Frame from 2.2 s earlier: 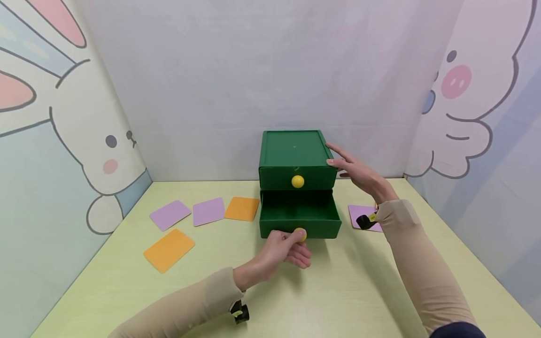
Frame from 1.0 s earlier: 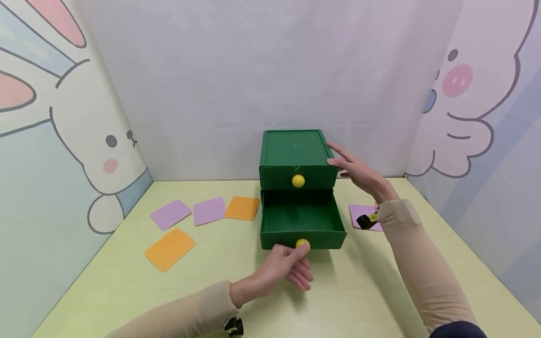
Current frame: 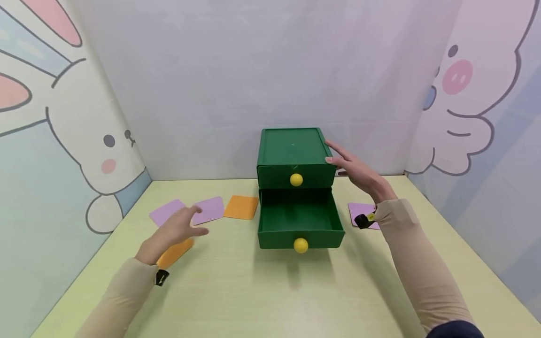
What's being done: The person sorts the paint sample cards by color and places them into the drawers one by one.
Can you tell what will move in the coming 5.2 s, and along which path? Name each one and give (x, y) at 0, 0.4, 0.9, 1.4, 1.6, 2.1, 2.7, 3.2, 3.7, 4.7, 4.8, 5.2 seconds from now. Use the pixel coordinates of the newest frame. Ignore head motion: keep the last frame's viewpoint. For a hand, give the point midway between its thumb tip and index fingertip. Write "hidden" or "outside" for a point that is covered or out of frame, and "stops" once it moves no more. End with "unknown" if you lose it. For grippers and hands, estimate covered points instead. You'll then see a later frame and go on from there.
orange paint sample card: (171, 252) (171, 252) (169, 249) (170, 248) (172, 247) (186, 229) (186, 227) (190, 230) stops
left hand: (202, 224) (178, 242) (175, 240) (174, 238) (176, 236) (191, 221) (186, 227) (188, 231) (193, 226) stops

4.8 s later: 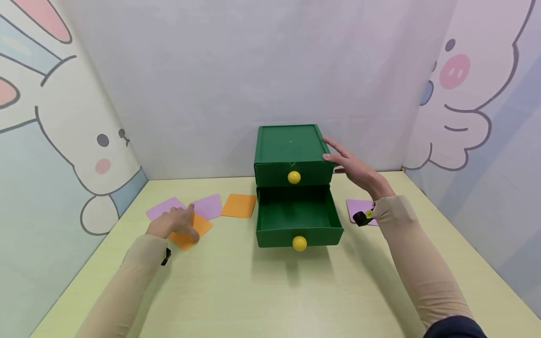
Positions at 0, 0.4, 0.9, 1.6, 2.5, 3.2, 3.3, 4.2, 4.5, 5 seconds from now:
orange paint sample card: (191, 231) (191, 229) (196, 225) (221, 203) (276, 209) (295, 214) stops
left hand: (191, 224) (191, 223) (197, 216) (221, 193) (276, 205) (278, 209) (271, 207) (243, 201) (243, 203) (239, 206)

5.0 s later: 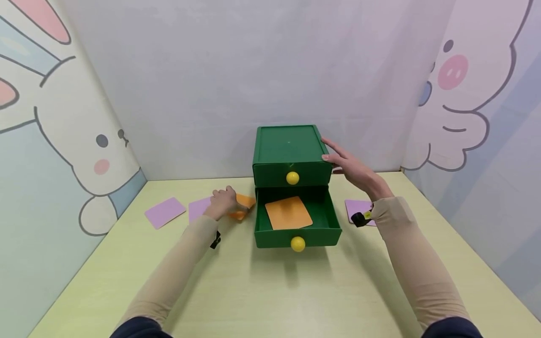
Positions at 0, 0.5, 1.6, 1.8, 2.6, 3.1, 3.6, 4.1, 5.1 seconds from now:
orange paint sample card: (241, 207) (230, 202) (230, 207) (236, 208) (264, 208) (280, 209) (285, 217) stops
left hand: (238, 207) (227, 203) (229, 214) (234, 216) (263, 218) (279, 218) (274, 174) (260, 148) (259, 149)

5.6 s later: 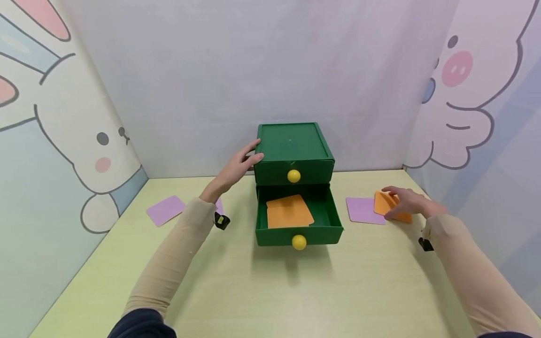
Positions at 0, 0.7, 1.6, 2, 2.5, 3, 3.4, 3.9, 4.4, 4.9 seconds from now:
orange paint sample card: (392, 207) (380, 199) (359, 197) (348, 200) (330, 202) (317, 203) (311, 205) (308, 214) stops
right hand: (387, 206) (374, 201) (353, 202) (344, 206) (328, 209) (314, 210) (309, 212) (306, 212) (300, 266) (293, 251)

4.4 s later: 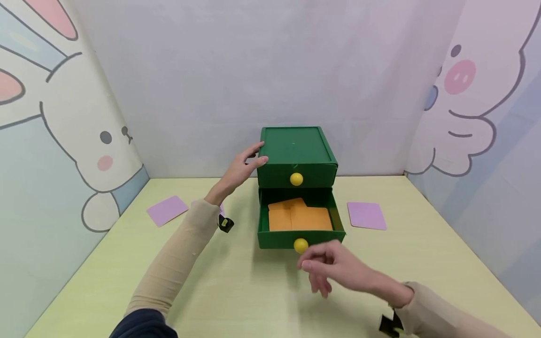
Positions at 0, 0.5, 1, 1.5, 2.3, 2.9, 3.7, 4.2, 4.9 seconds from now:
green middle drawer with yellow knob: (301, 236) (301, 236) (301, 233) (300, 228) (299, 213) (297, 204) (296, 197) stops
right hand: (302, 270) (295, 254) (293, 251) (293, 244) (293, 227) (292, 216) (292, 207) (292, 224) (289, 225)

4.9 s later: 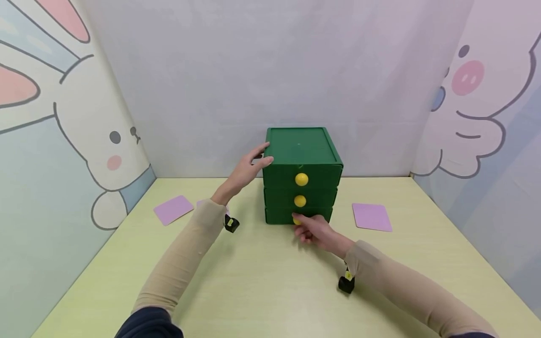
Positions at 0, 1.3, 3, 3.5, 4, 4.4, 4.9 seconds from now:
green bottom drawer with yellow knob: (298, 216) (299, 230) (303, 249) stops
right hand: (294, 225) (295, 247) (329, 244) (372, 214) (370, 217) (369, 217) (365, 223)

